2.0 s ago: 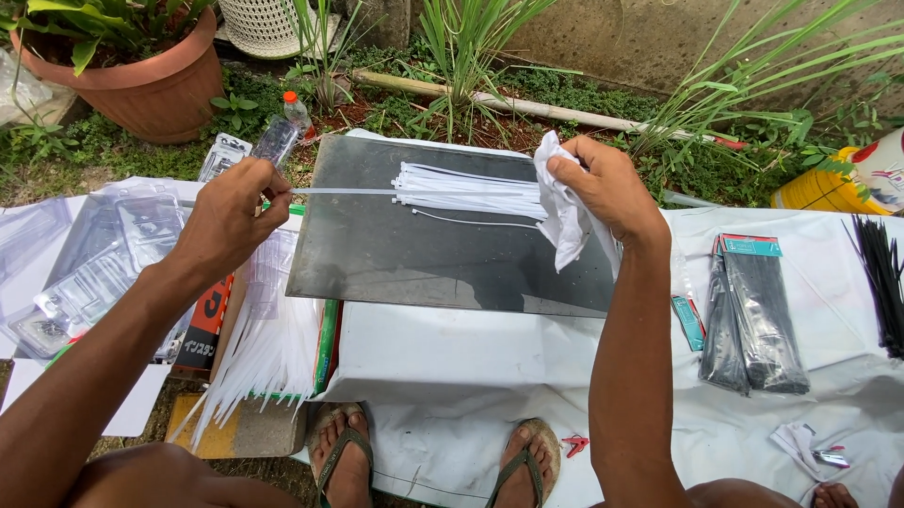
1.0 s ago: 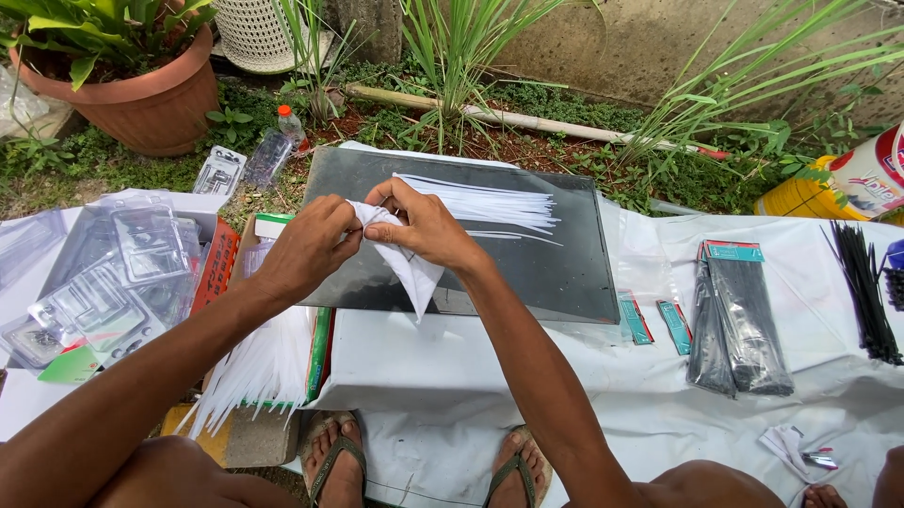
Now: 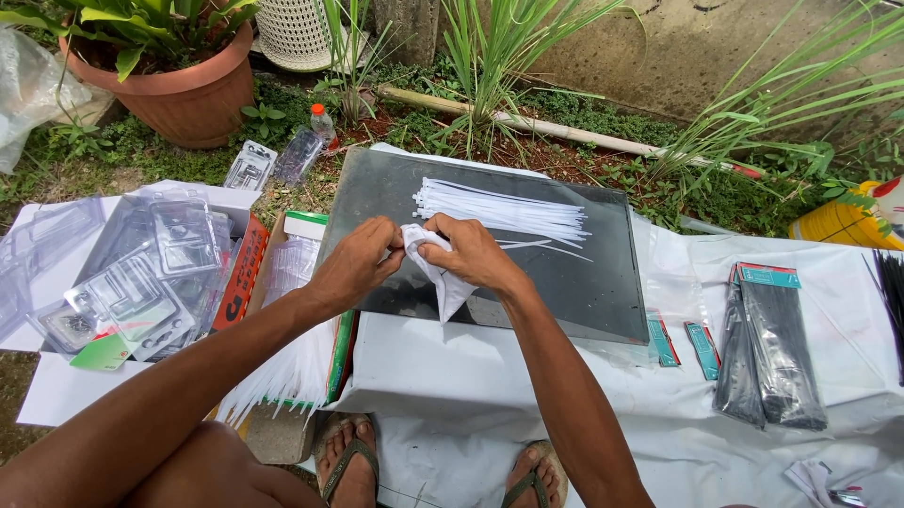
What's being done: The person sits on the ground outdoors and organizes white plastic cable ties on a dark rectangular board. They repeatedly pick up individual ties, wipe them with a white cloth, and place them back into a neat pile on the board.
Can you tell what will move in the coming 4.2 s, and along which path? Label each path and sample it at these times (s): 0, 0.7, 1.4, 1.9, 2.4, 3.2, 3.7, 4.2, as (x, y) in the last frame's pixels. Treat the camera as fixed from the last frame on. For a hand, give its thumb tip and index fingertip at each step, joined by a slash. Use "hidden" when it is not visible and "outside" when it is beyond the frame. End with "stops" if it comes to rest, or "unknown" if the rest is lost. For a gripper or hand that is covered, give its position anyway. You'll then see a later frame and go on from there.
white cloth: (442, 275) (503, 271) (506, 288) (504, 281) (504, 281) (504, 281) (497, 284) (496, 285)
white cable tie: (501, 246) (446, 241) (416, 194) hidden hidden hidden hidden hidden
left hand: (400, 253)/(396, 252) (354, 240)/(349, 237) (372, 199)/(368, 193) (433, 235)/(432, 226) (350, 221)/(347, 210) (309, 376)/(303, 378) (309, 356)/(295, 354) (288, 361)/(283, 366)
right hand: (419, 251)/(422, 241) (489, 242)/(497, 245) (488, 264)/(501, 250) (489, 226)/(492, 226) (473, 229)/(478, 226) (487, 233)/(493, 231) (487, 285)/(506, 282) (491, 280)/(502, 279)

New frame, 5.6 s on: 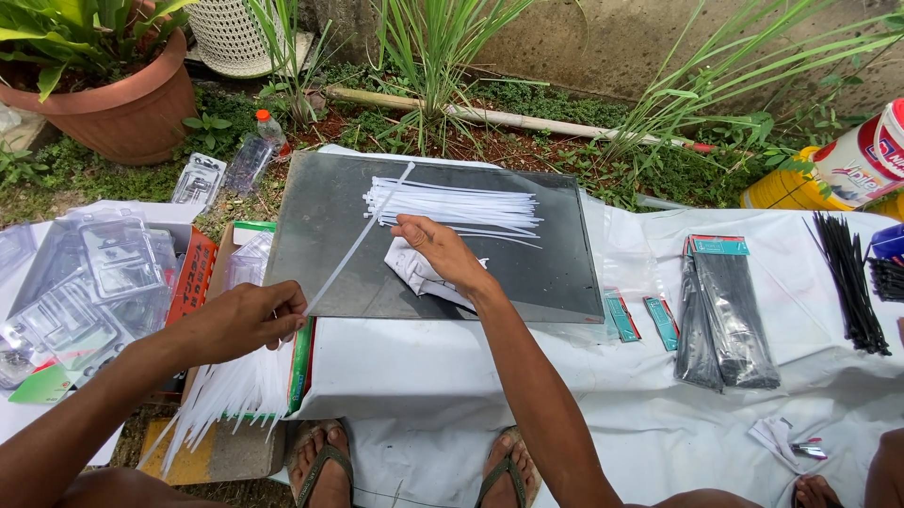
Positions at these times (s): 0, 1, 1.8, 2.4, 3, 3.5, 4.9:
white cloth: (424, 272) (432, 277) (435, 273) (406, 227) (406, 264) (409, 271) (404, 287)
white cable tie: (359, 238) (489, 247) (459, 216) (389, 120) (444, 197) (463, 272) (437, 211)
left hand: (298, 321)/(294, 326) (387, 263)/(391, 265) (377, 254)/(379, 256) (374, 248)/(373, 248) (371, 249)/(372, 247) (367, 253)/(366, 250) (367, 250)/(364, 247)
right hand: (408, 226)/(395, 222) (416, 257)/(430, 268) (448, 270)/(451, 264) (382, 245)/(377, 237) (381, 243)/(391, 240) (376, 250)/(388, 250) (368, 237)/(376, 233)

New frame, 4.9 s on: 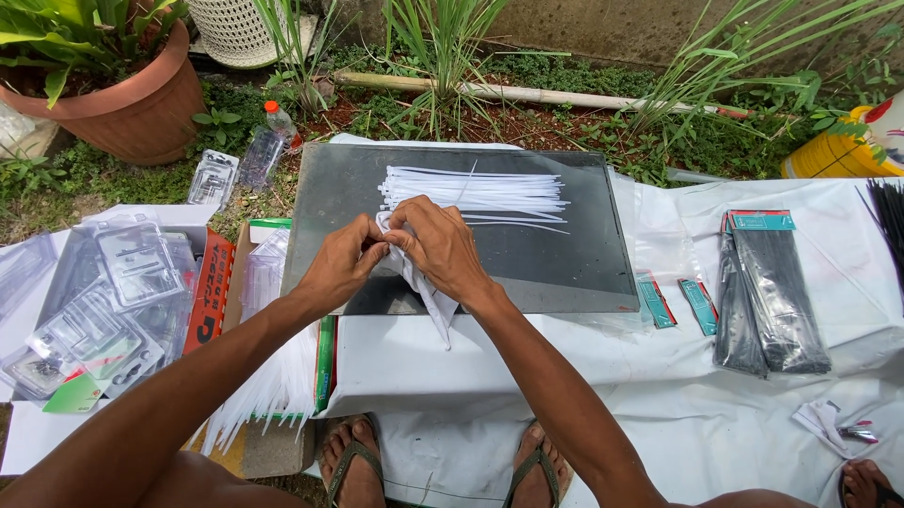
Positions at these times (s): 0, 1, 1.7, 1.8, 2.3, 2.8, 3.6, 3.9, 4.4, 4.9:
white cloth: (427, 285) (426, 295) (443, 286) (456, 285) (474, 276) (478, 269) (424, 276) (442, 274) (428, 283) (432, 283)
white cable tie: (458, 202) (481, 249) (448, 237) (444, 235) (409, 226) (333, 159) (479, 235) (490, 229) (488, 241) (478, 251)
left hand: (386, 246)/(382, 243) (378, 245)/(375, 242) (363, 253)/(356, 248) (352, 252)/(345, 247) (305, 227)/(295, 224) (220, 184)/(221, 183) (372, 236)/(365, 231) (374, 235)/(366, 230) (375, 241)/(364, 243) (354, 236)/(346, 240)
right hand: (386, 234)/(395, 229) (387, 248)/(389, 238) (421, 242)/(434, 242) (435, 235)/(447, 242) (456, 227)/(466, 234) (466, 226)/(469, 231) (382, 239)/(388, 227) (394, 230)/(403, 226) (385, 239)/(395, 234) (400, 236)/(408, 232)

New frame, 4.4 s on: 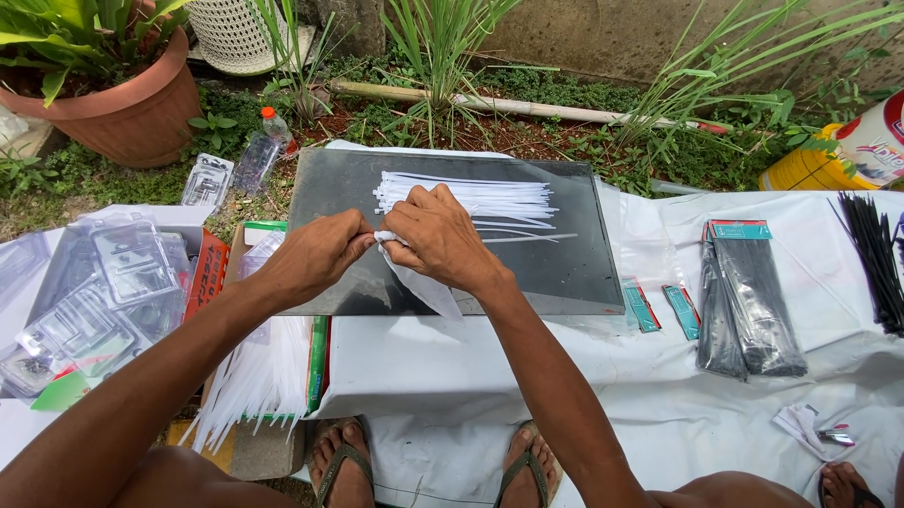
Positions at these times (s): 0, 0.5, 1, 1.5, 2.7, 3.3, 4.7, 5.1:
white cloth: (422, 281) (426, 282) (416, 288) (420, 289) (444, 278) (476, 281) (384, 278) (412, 274)
white cable tie: (480, 241) (470, 252) (464, 258) (461, 254) (402, 233) (358, 175) (471, 226) (468, 248)
left hand: (371, 240)/(360, 242) (350, 235)/(343, 239) (367, 232)/(363, 252) (359, 232)/(359, 257) (299, 223)/(299, 241) (263, 205)/(269, 227) (380, 234)/(373, 242) (368, 222)/(363, 232)
right hand: (381, 237)/(391, 233) (395, 235)/(403, 232) (373, 249)/(378, 239) (378, 245)/(394, 243) (445, 240)/(452, 243) (489, 246)/(495, 252) (390, 242)/(398, 245) (411, 234)/(419, 242)

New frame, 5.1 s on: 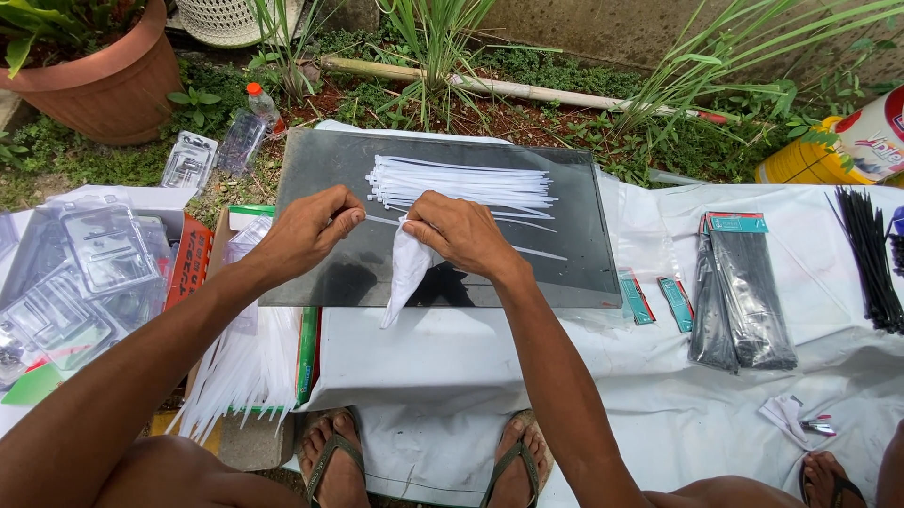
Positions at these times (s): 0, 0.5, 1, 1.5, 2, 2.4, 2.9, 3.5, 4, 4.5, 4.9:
white cloth: (407, 265) (509, 252) (547, 261) (448, 300) (438, 288) stops
white cable tie: (466, 238) (426, 214) (431, 226) (482, 225) (476, 222) (468, 214) hidden hidden hidden hidden hidden
left hand: (360, 209)/(355, 219) (323, 210)/(317, 218) (336, 222)/(328, 223) (396, 218)/(397, 212) (408, 219)/(404, 213) (402, 212)/(402, 206) (400, 208)/(406, 191) (392, 198)/(399, 188) (399, 206)/(402, 167) (408, 206)/(405, 161) (409, 204)/(404, 176)
right hand: (407, 223)/(415, 232) (502, 213)/(511, 222) (540, 223)/(550, 232) (420, 264)/(431, 266) (409, 266)/(415, 266) (408, 266)/(417, 266) (403, 264)/(419, 265) (403, 262)/(420, 265) (417, 250)/(414, 221) (397, 248)/(401, 236) (399, 247)/(401, 238)

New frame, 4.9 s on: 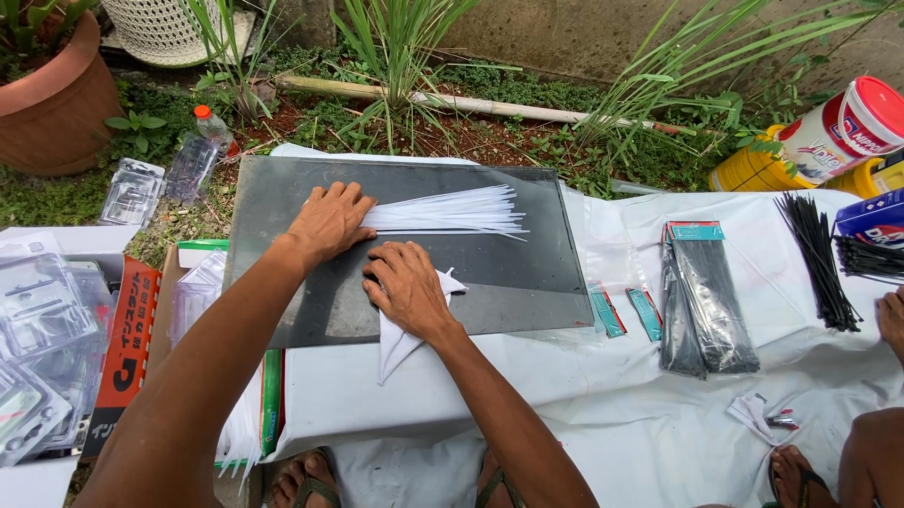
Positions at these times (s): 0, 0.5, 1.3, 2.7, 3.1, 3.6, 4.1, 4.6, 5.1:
left hand: (374, 233)/(368, 204) (369, 235)/(376, 203) (370, 239)/(370, 211) (370, 242)/(365, 208) (344, 233)/(345, 194) (331, 233)/(314, 212) (323, 220)/(312, 210) (328, 224)/(316, 204) (341, 229)/(332, 194)
right hand: (365, 282)/(367, 273) (368, 282)/(370, 274) (367, 281)/(369, 273) (365, 279)/(369, 274) (367, 280)/(367, 268) (393, 240)/(396, 206) (389, 229)/(383, 223) (384, 218)/(381, 217) (381, 226)/(380, 212)

